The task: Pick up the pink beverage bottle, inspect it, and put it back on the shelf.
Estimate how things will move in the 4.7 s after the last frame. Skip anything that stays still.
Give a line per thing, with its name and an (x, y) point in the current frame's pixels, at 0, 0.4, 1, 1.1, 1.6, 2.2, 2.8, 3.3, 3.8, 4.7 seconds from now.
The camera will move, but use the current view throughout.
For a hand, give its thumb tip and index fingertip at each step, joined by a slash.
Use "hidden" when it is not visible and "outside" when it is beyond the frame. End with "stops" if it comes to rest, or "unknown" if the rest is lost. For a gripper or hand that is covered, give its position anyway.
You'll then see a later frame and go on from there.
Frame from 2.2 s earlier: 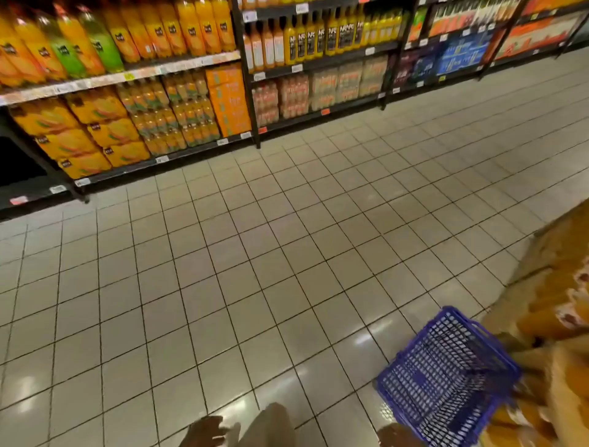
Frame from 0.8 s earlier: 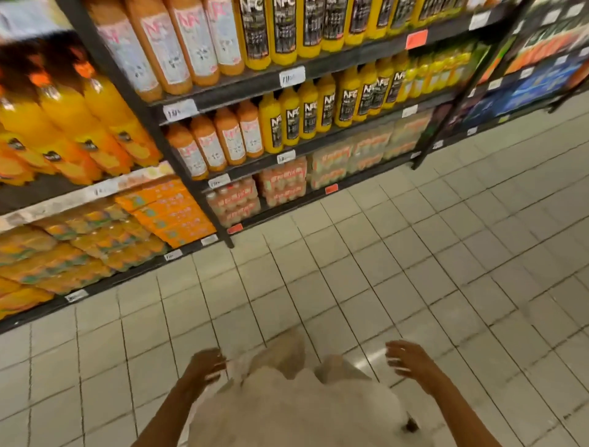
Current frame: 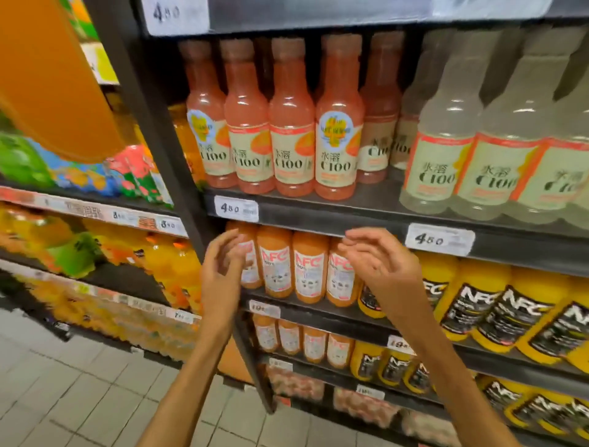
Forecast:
pink beverage bottle with round blue sticker: (210, 124) (210, 124) (210, 124) (210, 124) (205, 137) (202, 189) (225, 196) (227, 209) (230, 231) (217, 197)
left hand: (244, 245)/(241, 231) (232, 153)/(191, 130) (232, 168)/(195, 147) (228, 177)/(195, 151) (237, 185)/(174, 149) (191, 250)/(190, 211) (176, 217)/(222, 208) (191, 230)/(234, 221) (190, 239)/(246, 240) (216, 253)/(217, 234)
right hand: (345, 253)/(345, 235) (184, 100)/(188, 61) (184, 102)/(217, 82) (180, 101)/(215, 73) (164, 134)/(197, 74) (155, 107)/(149, 114) (182, 93)/(181, 116) (178, 110)/(184, 124) (186, 136)/(191, 149) (187, 96)/(173, 107)

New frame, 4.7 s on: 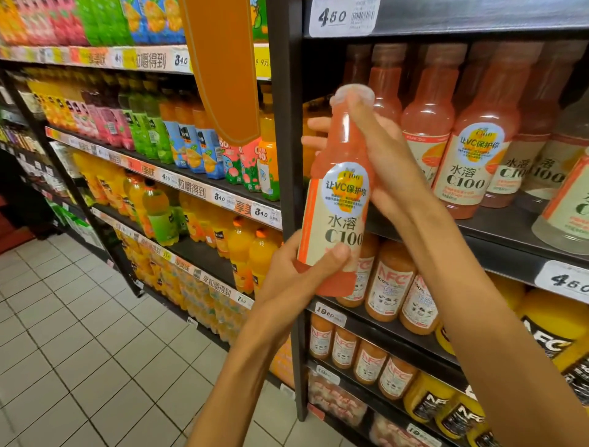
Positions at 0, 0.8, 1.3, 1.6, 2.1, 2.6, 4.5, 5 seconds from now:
pink beverage bottle with round blue sticker: (339, 195) (339, 205) (340, 229) (343, 235) (340, 233) (346, 215) (332, 122) (335, 121)
pink C100 beverage bottle: (387, 97) (387, 97) (387, 97) (387, 97) (387, 97) (387, 97) (387, 97) (380, 85)
left hand: (349, 249)/(339, 231) (354, 259)/(336, 213) (328, 241)/(344, 242) (311, 235)/(356, 239) (311, 234)/(363, 248) (329, 207)/(375, 230) (335, 174)/(311, 145) (351, 173)/(337, 143)
right hand: (348, 95)/(326, 105) (342, 182)/(325, 124) (336, 143)/(329, 149) (348, 142)/(316, 165) (335, 142)/(319, 154) (349, 130)/(326, 126) (330, 129)/(351, 101) unknown

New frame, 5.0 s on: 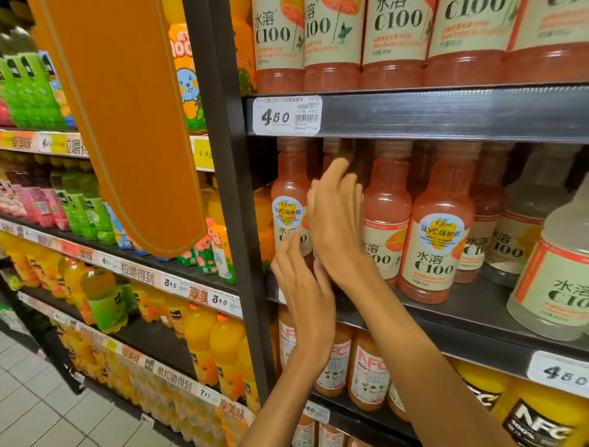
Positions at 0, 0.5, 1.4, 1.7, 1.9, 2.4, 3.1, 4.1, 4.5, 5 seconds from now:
pink C100 beverage bottle: (333, 198) (328, 210) (371, 319) (387, 343) (392, 328) (389, 344) (365, 366) (358, 342) (382, 337) (381, 321)
left hand: (315, 260)/(296, 230) (336, 273)/(309, 236) (397, 404)/(383, 350) (392, 404)/(417, 375) (380, 399)/(394, 358) (377, 395)/(412, 378) outside/(430, 382) (381, 426)/(352, 337) (397, 429)/(374, 351) (383, 404)/(383, 346)

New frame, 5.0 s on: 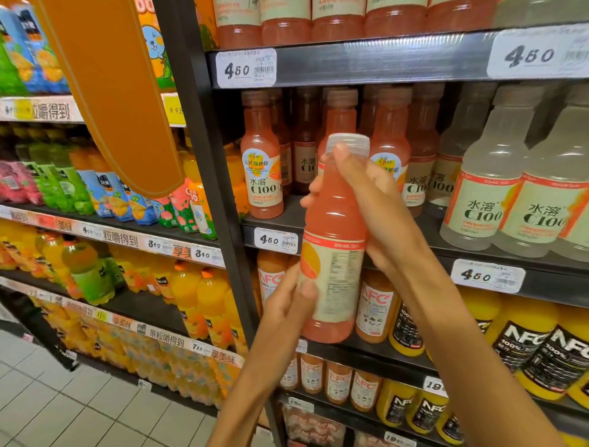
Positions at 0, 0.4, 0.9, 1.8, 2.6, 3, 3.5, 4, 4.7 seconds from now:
pink C100 beverage bottle: (335, 241) (337, 257) (337, 267) (337, 249) (344, 251) (346, 246) (330, 244) (326, 235) (291, 170)
left hand: (323, 274)/(332, 253) (313, 270)/(350, 269) (315, 271)/(352, 272) (343, 294)/(325, 260) (351, 307)/(325, 243) (344, 302)/(342, 264) (332, 286)/(347, 265) (328, 279)/(325, 252) (302, 218)/(267, 182)
right hand: (331, 148)/(315, 166) (330, 162)/(312, 178) (323, 169)/(308, 175) (329, 164)/(328, 163) (328, 230)/(333, 155) (356, 169)/(319, 162) (354, 156)/(316, 168) (343, 157)/(311, 166) (280, 130)/(284, 122)

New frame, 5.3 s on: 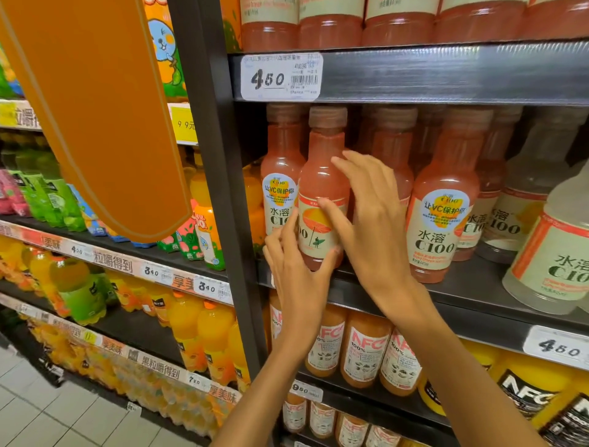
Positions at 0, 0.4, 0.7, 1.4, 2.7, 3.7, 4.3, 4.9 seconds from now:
pink C100 beverage bottle: (392, 161) (392, 161) (392, 161) (394, 205) (474, 382) (452, 386) (458, 405) (456, 416)
left hand: (336, 246)/(295, 210) (332, 250)/(303, 221) (335, 248)/(305, 219) (366, 271)/(342, 230) (493, 443)/(436, 358) (380, 341)/(434, 343) (391, 346)/(471, 367) (403, 364)/(481, 378)
right hand: (324, 197)/(340, 157) (339, 193)/(352, 160) (359, 185)/(376, 154) (361, 189)/(415, 139) (422, 220)/(411, 220) (433, 195)/(387, 219) (420, 190)/(374, 213) (394, 221)/(378, 234)

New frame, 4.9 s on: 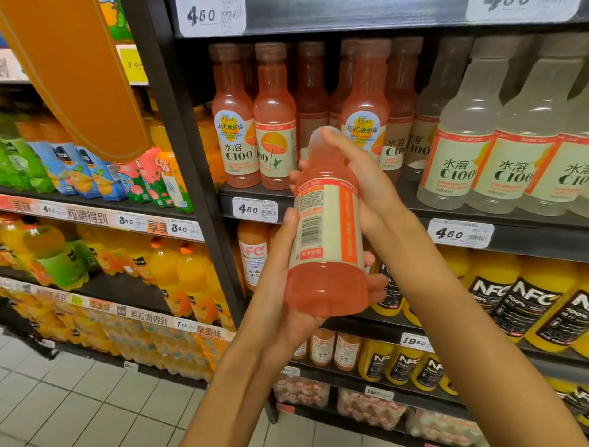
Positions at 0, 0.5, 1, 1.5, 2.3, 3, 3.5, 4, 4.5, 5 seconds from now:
pink C100 beverage bottle: (327, 229) (331, 242) (323, 205) (334, 216) (344, 213) (342, 199) (339, 220) (320, 235) (321, 226) (342, 204)
left hand: (303, 214)/(362, 227) (328, 232)/(366, 245) (344, 271)/(317, 224) (344, 270)/(325, 214) (338, 235)/(352, 233) (325, 212)/(348, 215) (308, 216)/(359, 228) (292, 210)/(362, 231) (321, 226)/(335, 234) (352, 262)/(351, 235)
right hand: (312, 133)/(303, 146) (310, 161)/(307, 176) (317, 140)/(316, 129) (326, 201)/(326, 134) (351, 99)/(322, 127) (335, 102)/(327, 124) (333, 97)/(321, 124) (311, 147)/(303, 168) (307, 141)/(298, 159) (334, 113)/(317, 112)

